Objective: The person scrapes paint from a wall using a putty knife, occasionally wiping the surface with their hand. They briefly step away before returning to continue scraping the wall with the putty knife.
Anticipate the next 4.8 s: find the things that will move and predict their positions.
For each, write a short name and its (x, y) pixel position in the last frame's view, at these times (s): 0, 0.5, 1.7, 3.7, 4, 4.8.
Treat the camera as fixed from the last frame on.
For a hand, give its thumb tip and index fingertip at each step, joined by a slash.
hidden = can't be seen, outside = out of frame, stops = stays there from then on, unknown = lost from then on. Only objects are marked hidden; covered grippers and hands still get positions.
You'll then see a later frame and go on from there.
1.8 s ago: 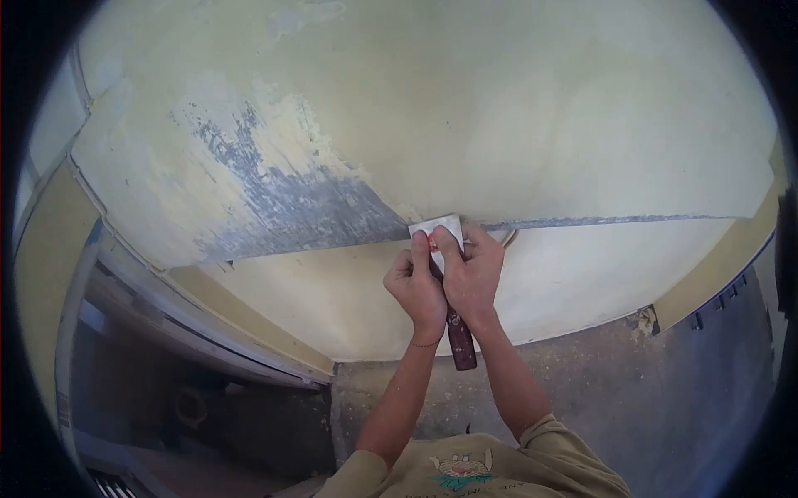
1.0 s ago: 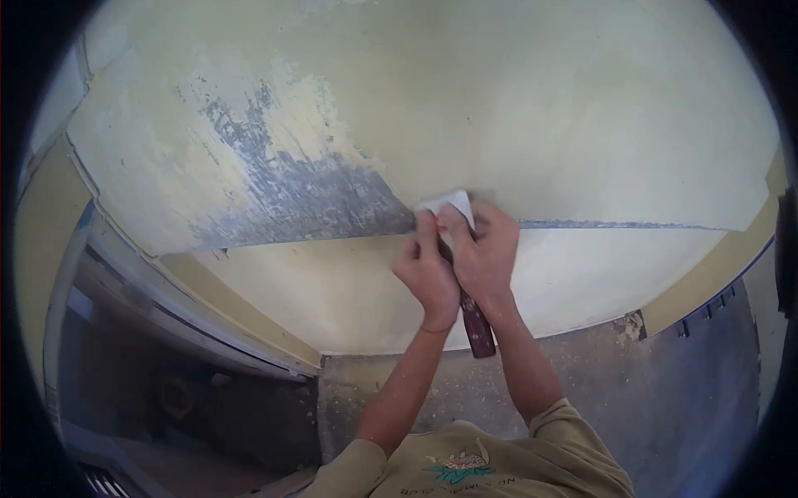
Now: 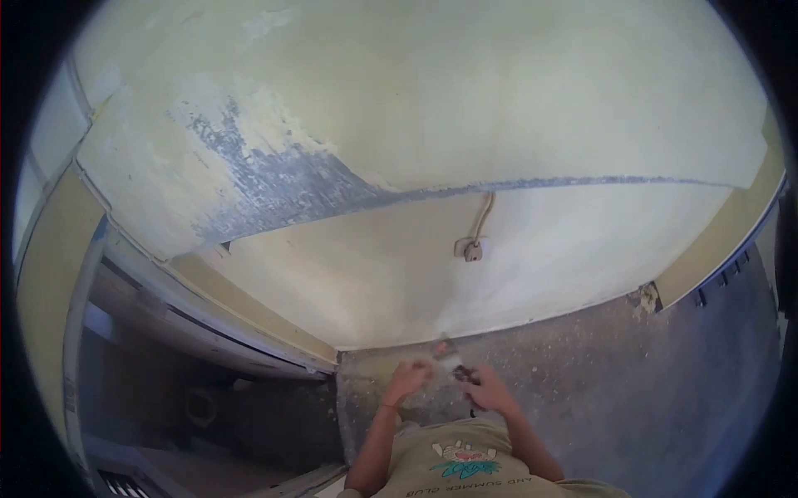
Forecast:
putty knife with dark red handle: (456, 369) (512, 369) (514, 406) hidden hidden hidden
left hand: (421, 357)/(422, 358) (432, 231)/(386, 185) (361, 241)/(301, 208) unknown
right hand: (461, 383)/(468, 374) (509, 385)/(517, 381) (510, 420)/(515, 414) unknown

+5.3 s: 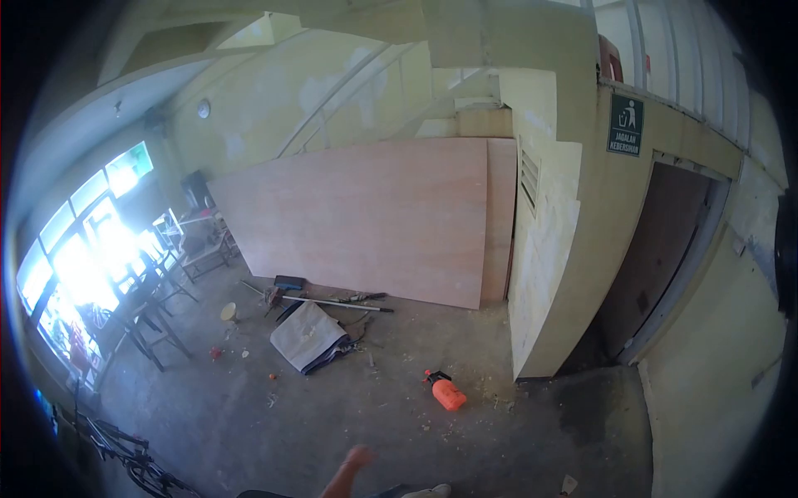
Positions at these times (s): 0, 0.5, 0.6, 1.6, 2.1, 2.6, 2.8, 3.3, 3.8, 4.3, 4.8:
putty knife with dark red handle: (569, 487) (672, 466) (682, 462) hidden hidden hidden hidden hidden hidden hidden hidden
left hand: (377, 457)/(372, 456) (512, 471)/(513, 464) (512, 476)/(513, 471) (745, 373)/(742, 382) unknown
right hand: (561, 492)/outside (675, 460)/(669, 466) (681, 459)/(675, 465) unknown

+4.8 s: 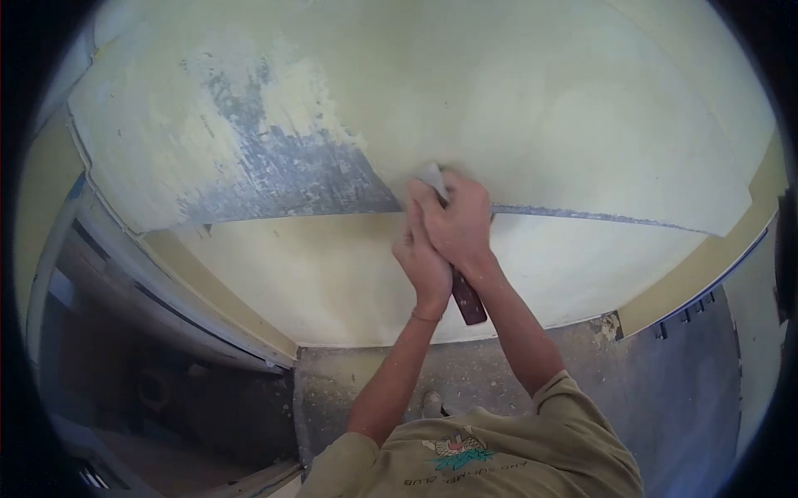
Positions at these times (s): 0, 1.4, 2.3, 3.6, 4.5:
putty knife with dark red handle: (448, 247) (405, 267) (407, 270) (410, 244) (404, 248)
left hand: (419, 213)/(446, 220) (400, 211)/(400, 220) (395, 214)/(397, 222) (393, 179)/(394, 190) (394, 189)/(397, 202)
right hand: (426, 190)/(436, 200) (408, 293)/(417, 256) (407, 310)/(414, 276) (409, 276)/(418, 242) (402, 290)/(411, 260)

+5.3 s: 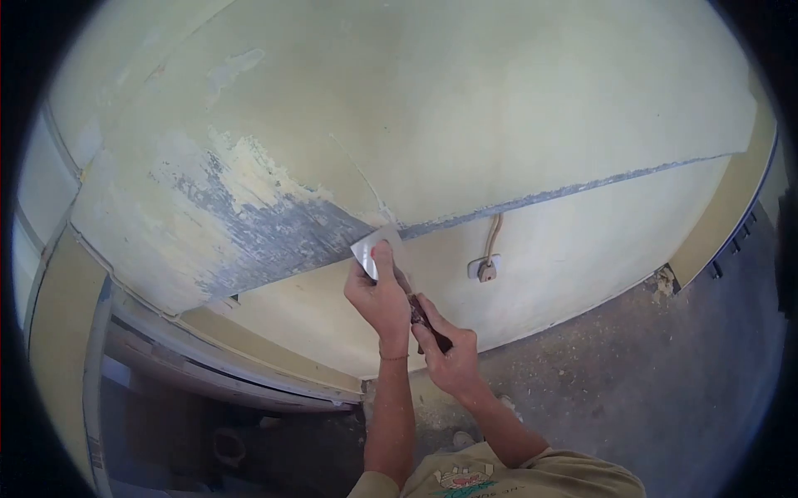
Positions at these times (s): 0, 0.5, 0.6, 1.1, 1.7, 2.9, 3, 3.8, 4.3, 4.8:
putty knife with dark red handle: (408, 294) (340, 219) (310, 197) (406, 292) (297, 211) (387, 290) (406, 300) (383, 282) (386, 285) (378, 277)
left hand: (378, 243)/(387, 249) (299, 157)/(311, 172) (273, 131)/(286, 146) (375, 245)/(389, 251) (257, 151)/(273, 168) (358, 236)/(368, 249) (371, 246)/(383, 259) (353, 223)/(363, 234) (341, 231)/(352, 235) (339, 223)/(351, 229)
right hand: (417, 328)/(420, 296) (359, 270)/(362, 228) (331, 249)/(334, 201) (414, 328)/(418, 298) (318, 259)/(318, 206) (401, 326)/(404, 292) (416, 332)/(417, 300) (389, 317)/(392, 285) (401, 316)/(399, 282) (388, 309)/(389, 274)

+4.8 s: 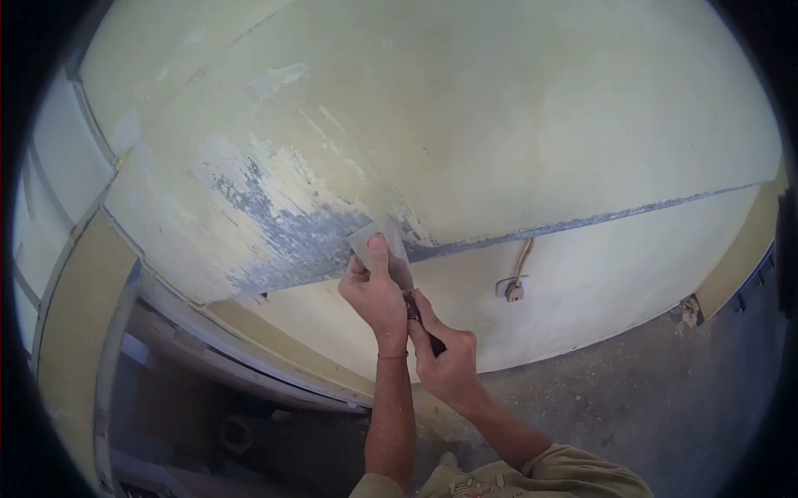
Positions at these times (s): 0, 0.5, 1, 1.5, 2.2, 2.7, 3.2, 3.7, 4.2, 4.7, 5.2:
putty knife with dark red handle: (407, 291) (355, 257) (410, 298) (331, 252) (391, 268) (376, 293) (400, 302) (293, 222) (405, 299) (321, 247) (379, 291)
left hand: (373, 236)/(384, 242) (320, 201)/(331, 214) (375, 239)/(392, 254) (294, 195)/(310, 215) (350, 211)/(366, 223) (336, 239)/(349, 245) (368, 243)/(384, 254) (260, 164)/(282, 194) (367, 239)/(383, 250) (288, 185)/(308, 211) (347, 231)/(366, 239)
right hand: (413, 323)/(417, 290) (373, 303)/(376, 262) (417, 329)/(422, 298) (348, 294)/(348, 251) (401, 305)/(403, 268) (391, 327)/(389, 289) (406, 339)/(410, 305) (310, 276)/(311, 225) (412, 331)/(415, 299) (341, 292)/(341, 250) (383, 328)/(390, 290)

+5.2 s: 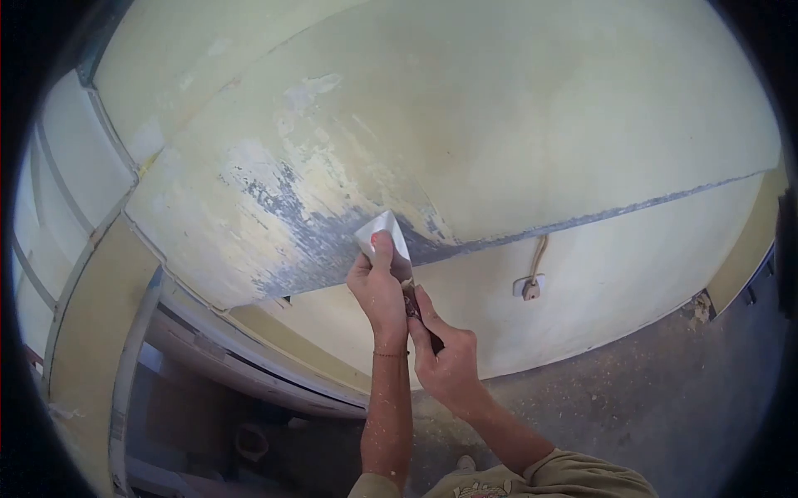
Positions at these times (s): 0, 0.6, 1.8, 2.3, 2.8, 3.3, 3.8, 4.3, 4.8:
putty knife with dark red handle: (408, 286) (273, 159) (329, 231) (413, 277) (269, 172) (405, 286) (337, 243) (421, 290) (337, 200)
left hand: (376, 232)/(394, 239) (258, 105)/(271, 143) (301, 178)/(302, 203) (375, 218)/(394, 233) (249, 121)/(262, 149) (365, 222)/(389, 236) (311, 187)/(324, 217) (388, 230)/(404, 242) (310, 135)/(324, 159)
right hand: (413, 322)/(419, 286) (291, 210)/(296, 166) (346, 279)/(350, 236) (416, 313)/(423, 278) (288, 219)/(287, 176) (412, 320)/(416, 285) (356, 287)/(356, 245) (428, 325)/(432, 291) (349, 244)/(358, 203)

